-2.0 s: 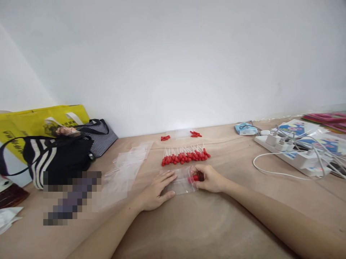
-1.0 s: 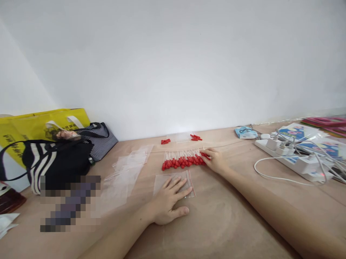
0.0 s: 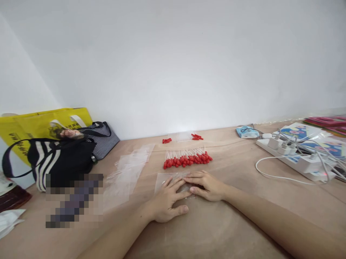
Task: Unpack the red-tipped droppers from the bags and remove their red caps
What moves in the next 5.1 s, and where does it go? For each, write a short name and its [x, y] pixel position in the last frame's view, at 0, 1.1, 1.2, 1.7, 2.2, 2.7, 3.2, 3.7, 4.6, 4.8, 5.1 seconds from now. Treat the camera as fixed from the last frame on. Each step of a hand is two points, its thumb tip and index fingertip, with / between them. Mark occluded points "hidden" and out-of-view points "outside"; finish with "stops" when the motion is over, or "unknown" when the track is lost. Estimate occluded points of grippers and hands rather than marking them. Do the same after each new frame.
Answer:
clear zip bag: [173, 183] [126, 173] [121, 176] [121, 176] hidden hidden hidden hidden hidden hidden hidden
red dropper cap: hidden hidden hidden [166, 165] [168, 164] [165, 166] [174, 178] [178, 177] [179, 180] stops
clear glass dropper tube: hidden hidden hidden hidden [169, 155] [174, 160] [185, 177] [183, 177] [184, 179] stops
left hand: [189, 214]/[195, 194] [133, 170]/[125, 156] [146, 172]/[142, 158] [178, 198]/[177, 179] [172, 164]/[170, 162] [166, 171]/[165, 167] [173, 183]/[173, 179] [180, 179]/[182, 179] [179, 181]/[182, 186] stops
right hand: [192, 192]/[183, 180] [194, 189]/[188, 183] [194, 188]/[188, 180] [194, 189]/[188, 176] [194, 188]/[188, 176] [196, 178]/[191, 169] [186, 180]/[184, 176] [186, 178]/[183, 178] [187, 181]/[186, 184] stops

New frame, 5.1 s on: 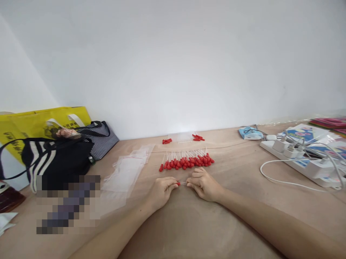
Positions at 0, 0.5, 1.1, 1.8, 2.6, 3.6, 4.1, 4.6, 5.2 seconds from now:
red dropper cap: [178, 183] [165, 178] [168, 181] [170, 178] stops
red dropper cap: [161, 168] [161, 168] [161, 168] [162, 168] [147, 166] [180, 184] [181, 188] [158, 176] [162, 176]
clear glass dropper tube: [185, 183] [189, 173] [193, 179] stops
clear glass dropper tube: [164, 158] [164, 158] [164, 158] [165, 159] [150, 154] [188, 184] [187, 188] [196, 170] [196, 175]
left hand: [178, 184]/[182, 189] [168, 179]/[171, 176] [169, 185]/[170, 179] [163, 174]/[160, 172] [150, 170]/[148, 171] [183, 186]/[185, 181] [178, 190]/[183, 189] [159, 178]/[161, 173] [167, 180]/[164, 174]
right hand: [188, 185]/[188, 188] [195, 177]/[189, 177] [197, 177]/[193, 180] [192, 184]/[189, 182] [205, 174]/[200, 171] [190, 184]/[187, 184] [190, 190]/[187, 192] [201, 175]/[195, 173] [200, 176]/[194, 177]

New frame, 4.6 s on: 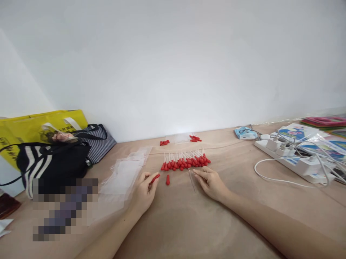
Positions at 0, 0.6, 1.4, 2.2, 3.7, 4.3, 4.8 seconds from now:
red dropper cap: hidden [163, 167] [165, 168] [163, 173] [177, 189] [157, 174] [161, 180]
clear glass dropper tube: [193, 171] [193, 176] [191, 185] stops
clear glass dropper tube: hidden hidden [166, 158] [168, 163] [183, 188] [191, 175] [190, 179]
left hand: [157, 179]/[159, 175] [165, 182]/[161, 176] [165, 165]/[161, 171] [160, 177]/[159, 180] [176, 189]/[180, 188] [158, 176]/[160, 172] [160, 177]/[157, 175]
right hand: [198, 176]/[192, 174] [197, 177]/[191, 178] [199, 175]/[193, 175] [195, 177]/[193, 165] [187, 189]/[184, 190] [196, 177]/[191, 175] [194, 175]/[188, 172]

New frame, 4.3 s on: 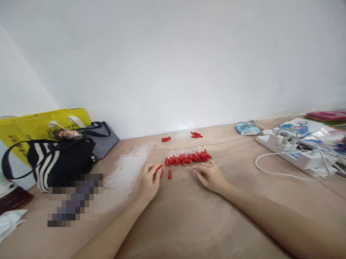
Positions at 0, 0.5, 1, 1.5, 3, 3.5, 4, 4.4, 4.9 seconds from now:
red dropper cap: hidden hidden hidden hidden [180, 179] [180, 182] [155, 170] [160, 168] [165, 173]
clear glass dropper tube: [192, 169] [191, 173] [191, 174] stops
clear glass dropper tube: hidden hidden hidden hidden [188, 178] [186, 181] [196, 170] [197, 172] [193, 175]
left hand: [159, 170]/[162, 166] [162, 171]/[159, 170] [162, 170]/[162, 170] [161, 168]/[161, 168] [178, 183]/[178, 181] [181, 184]/[181, 185] [155, 170]/[158, 169] [162, 170]/[161, 166] [167, 171]/[165, 174]
right hand: [197, 171]/[192, 170] [195, 170]/[189, 167] [190, 174]/[187, 168] [195, 171]/[193, 172] [190, 179]/[185, 176] [189, 182]/[186, 183] [200, 172]/[196, 171] [203, 170]/[196, 167] [193, 174]/[191, 172]

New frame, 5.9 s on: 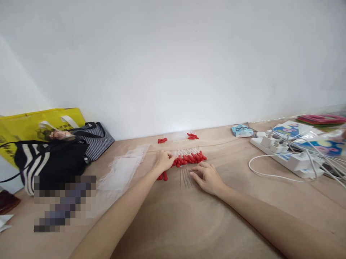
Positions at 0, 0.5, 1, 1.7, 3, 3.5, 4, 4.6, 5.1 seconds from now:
red dropper cap: [169, 160] [172, 181] [174, 186] [176, 188] [176, 190] [176, 189] [151, 175] stops
clear glass dropper tube: hidden [181, 180] [181, 184] [180, 188] [181, 188] [180, 189] [193, 172] [189, 174] [187, 179]
left hand: [176, 156]/[173, 161] [169, 182]/[169, 184] [176, 188]/[177, 183] [174, 188]/[174, 191] [174, 191]/[175, 194] [173, 191]/[176, 195] [153, 176]/[155, 172] [150, 170]/[151, 171] [161, 160]/[158, 166]
right hand: [192, 173]/[191, 172] [188, 183]/[184, 168] [184, 186]/[181, 185] [185, 188]/[184, 190] [187, 189]/[185, 192] [187, 190]/[184, 193] [199, 174]/[194, 171] [195, 172]/[190, 171] [195, 174]/[189, 174]

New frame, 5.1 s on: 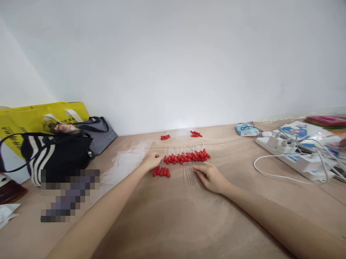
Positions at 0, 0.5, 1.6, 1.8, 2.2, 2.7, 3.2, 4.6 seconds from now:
red dropper cap: [165, 159] [163, 157] [178, 180] [178, 181] [179, 183] [159, 172] [159, 168] [160, 168]
clear glass dropper tube: [165, 151] [162, 147] [184, 179] [184, 181] [185, 182] [201, 169] [193, 172] hidden
left hand: [164, 156]/[161, 162] [164, 152]/[163, 155] [178, 183]/[181, 180] [178, 184]/[181, 181] [177, 185]/[179, 187] [160, 173]/[161, 169] [165, 166]/[158, 166] [166, 155]/[165, 160]
right hand: [198, 172]/[192, 171] [198, 175]/[190, 171] [188, 182]/[184, 178] [187, 183]/[183, 179] [189, 182]/[186, 183] [205, 171]/[201, 171] [199, 171]/[194, 168] [188, 172]/[190, 165]

